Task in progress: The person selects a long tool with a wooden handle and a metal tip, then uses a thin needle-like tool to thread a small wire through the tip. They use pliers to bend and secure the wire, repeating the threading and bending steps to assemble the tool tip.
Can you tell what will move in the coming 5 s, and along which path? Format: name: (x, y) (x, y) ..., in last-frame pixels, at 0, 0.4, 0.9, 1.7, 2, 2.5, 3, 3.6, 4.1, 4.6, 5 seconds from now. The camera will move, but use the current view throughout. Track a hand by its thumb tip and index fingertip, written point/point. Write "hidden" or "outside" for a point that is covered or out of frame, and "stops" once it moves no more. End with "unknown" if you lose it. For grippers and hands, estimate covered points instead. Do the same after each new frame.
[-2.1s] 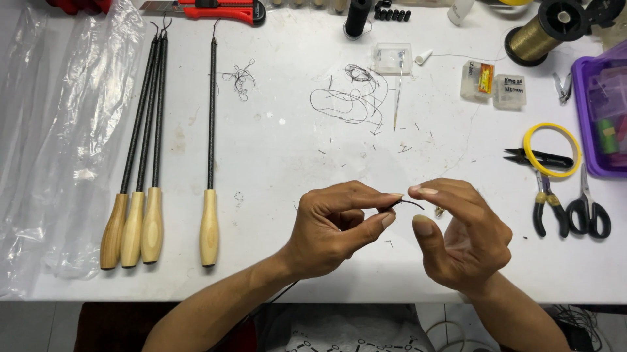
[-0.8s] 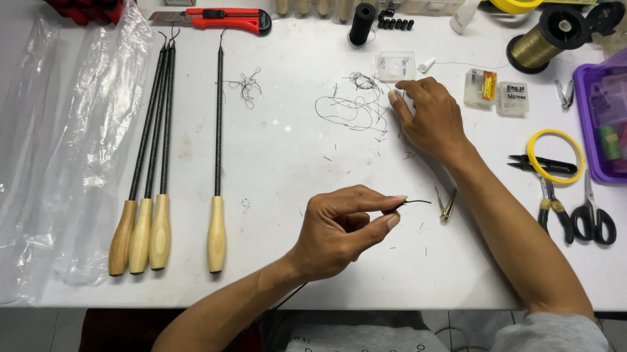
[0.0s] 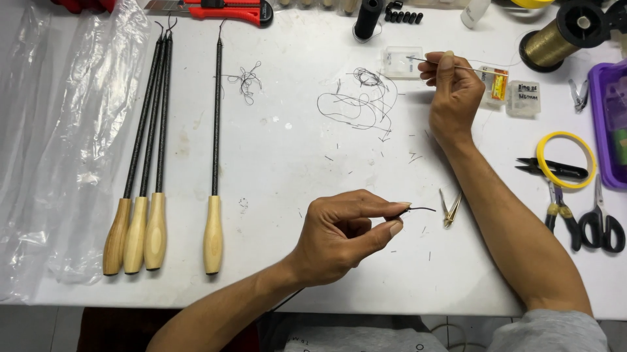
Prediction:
thin needle-like stick: (457, 66) (454, 66) (452, 68) (452, 69) (452, 69) (451, 69) (452, 69) (561, 177) (503, 278) (498, 272) (508, 271)
right hand: (448, 56)/(426, 59) (438, 57)/(426, 59) (433, 58)/(422, 59) (433, 58)/(419, 64) (433, 59)/(420, 64) (433, 59)/(420, 63) (435, 59)/(420, 65) (539, 155)/(526, 148) (480, 256)/(464, 251) (473, 252)/(458, 245) (484, 252)/(469, 246)

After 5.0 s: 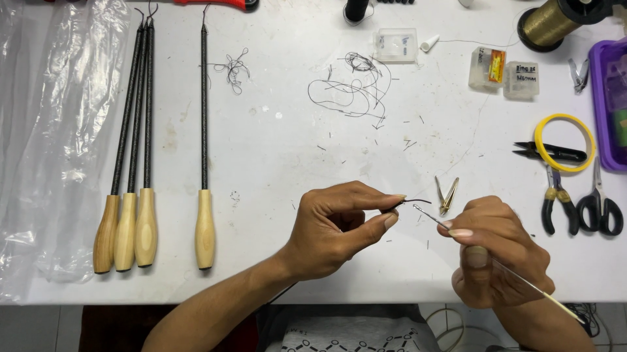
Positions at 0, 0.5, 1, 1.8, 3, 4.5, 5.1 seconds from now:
thin black rod with cord tip: (395, 205) (395, 205) (396, 206) (394, 205) (374, 221) (389, 207) (386, 214)
thin needle-like stick: (498, 263) (488, 257) (496, 245) (438, 100) (406, 98) stops
gold nail clipper: (446, 198) (446, 198) (446, 198) (446, 198) (445, 195) (518, 215) (424, 210)
left hand: (392, 219)/(398, 201) (391, 218)/(400, 203) (392, 220)/(401, 202) (390, 224)/(398, 200) (391, 234)/(387, 189) (385, 226)/(379, 191) (385, 229)/(379, 196)
right hand: (476, 241)/(461, 236) (479, 241)/(466, 231) (485, 232)/(475, 218) (449, 110)/(434, 70) (431, 199)/(449, 181) (528, 227)/(526, 225) (437, 228)/(428, 166)

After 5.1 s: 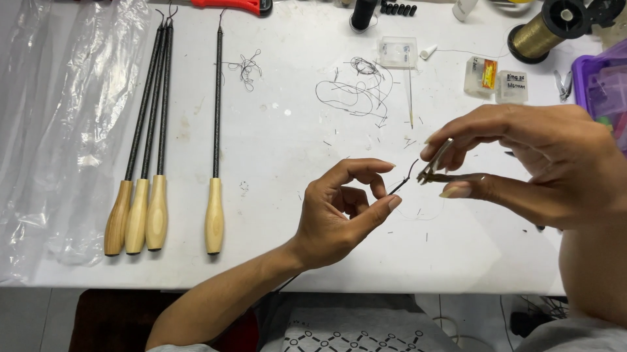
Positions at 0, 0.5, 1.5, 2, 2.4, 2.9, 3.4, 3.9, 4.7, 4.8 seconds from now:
gold nail clipper: (437, 167) (427, 172) (424, 175) (426, 176) (473, 145) (484, 204) (494, 189) stops
left hand: (396, 203)/(391, 172) (395, 203)/(391, 172) (395, 202)/(391, 171) (395, 200)/(391, 172) (395, 202)/(391, 172) (394, 200)/(402, 177) (394, 200)/(402, 170) (392, 199)/(404, 182) (395, 207)/(397, 197) (396, 206)/(394, 204)
right hand: (445, 196)/(438, 138) (441, 199)/(433, 150) (440, 198)/(433, 160) (439, 197)/(435, 164) (457, 171)/(471, 124) (471, 194)/(488, 197) (458, 193)/(396, 158) (440, 201)/(431, 198) (444, 205)/(439, 204) (443, 205)/(441, 207)

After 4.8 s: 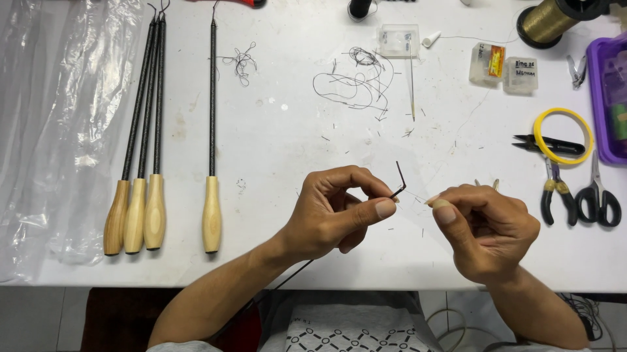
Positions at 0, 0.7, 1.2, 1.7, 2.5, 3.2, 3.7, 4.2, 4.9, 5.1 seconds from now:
thin black rod with cord tip: (396, 193) (397, 190) (398, 194) (399, 198) (402, 199) (396, 200) (389, 197) (385, 188) stops
thin needle-like stick: (412, 85) (412, 85) (412, 85) (412, 85) (412, 85) (412, 85) (412, 85) (412, 85) (414, 71) (428, 41)
left hand: (388, 205)/(387, 203) (387, 201)/(389, 204) (385, 202)/(394, 209) (383, 203)/(395, 212) (389, 208)/(398, 206) (391, 210)/(394, 208) (398, 206)/(399, 207) (389, 197)/(392, 194) stops
right hand: (441, 203)/(438, 204) (437, 209)/(434, 208) (440, 205)/(439, 206) (438, 207)/(437, 208) (439, 208)/(438, 207) (431, 205)/(431, 206) (422, 202)/(419, 205) (422, 116)/(417, 98) (423, 66)/(411, 52) (430, 38)/(427, 33)

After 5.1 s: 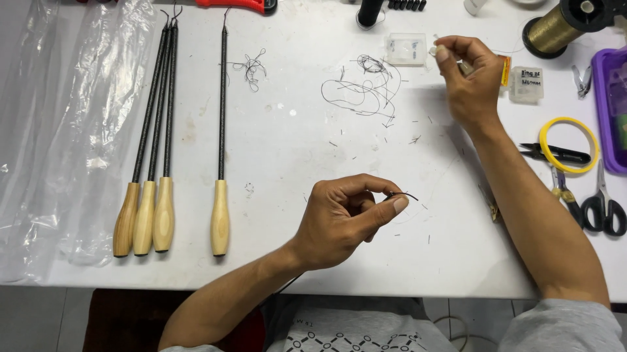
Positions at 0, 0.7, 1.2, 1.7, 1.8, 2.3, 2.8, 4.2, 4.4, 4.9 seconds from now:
thin needle-like stick: (437, 51) (462, 42) (458, 42) (457, 42) (457, 42) (459, 40) (530, 156) (484, 261) (508, 246) (427, 87)
right hand: (439, 48)/(436, 43) (446, 34)/(435, 42) (441, 33)/(430, 42) (441, 33)/(429, 43) (440, 34)/(428, 44) (443, 32)/(431, 40) (531, 150)/(510, 147) (468, 249)/(453, 232) (498, 226)/(488, 214) (452, 108)/(435, 68)

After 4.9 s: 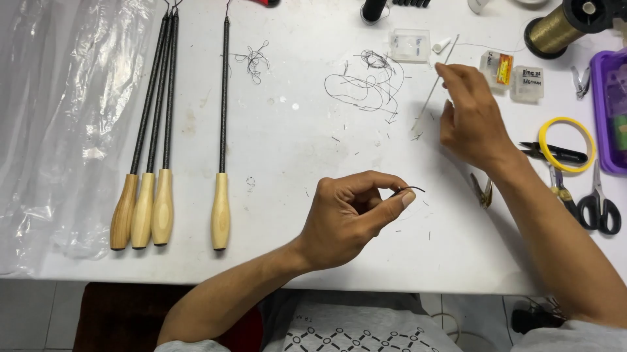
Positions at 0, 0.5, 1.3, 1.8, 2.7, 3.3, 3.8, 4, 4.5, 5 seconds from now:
thin black rod with cord tip: (400, 191) (401, 189) (406, 190) (404, 188) (409, 190) (386, 208) (407, 190) (408, 189) (396, 202) (399, 201)
thin needle-like stick: (435, 83) (426, 92) stops
gold nail clipper: (483, 193) (483, 193) (483, 193) (483, 193) (483, 193) (483, 193) (483, 193) (495, 195) (499, 173) (498, 246)
left hand: (406, 199)/(408, 196) (407, 199)/(410, 194) (413, 202)/(414, 197) (409, 201)/(413, 193) (404, 201)/(413, 171) (386, 187)/(409, 172) (404, 199)/(410, 171) (404, 199)/(409, 173) (414, 213)/(411, 181) (418, 213)/(418, 205)
right hand: (456, 106)/(441, 66) (443, 99)/(421, 69) (448, 198)/(419, 169) (425, 198)/(417, 202) (431, 194)/(420, 196) (486, 170)/(493, 158) (472, 193)/(490, 181) (478, 185)/(483, 185) (477, 165)/(480, 174) (470, 243)/(522, 194)

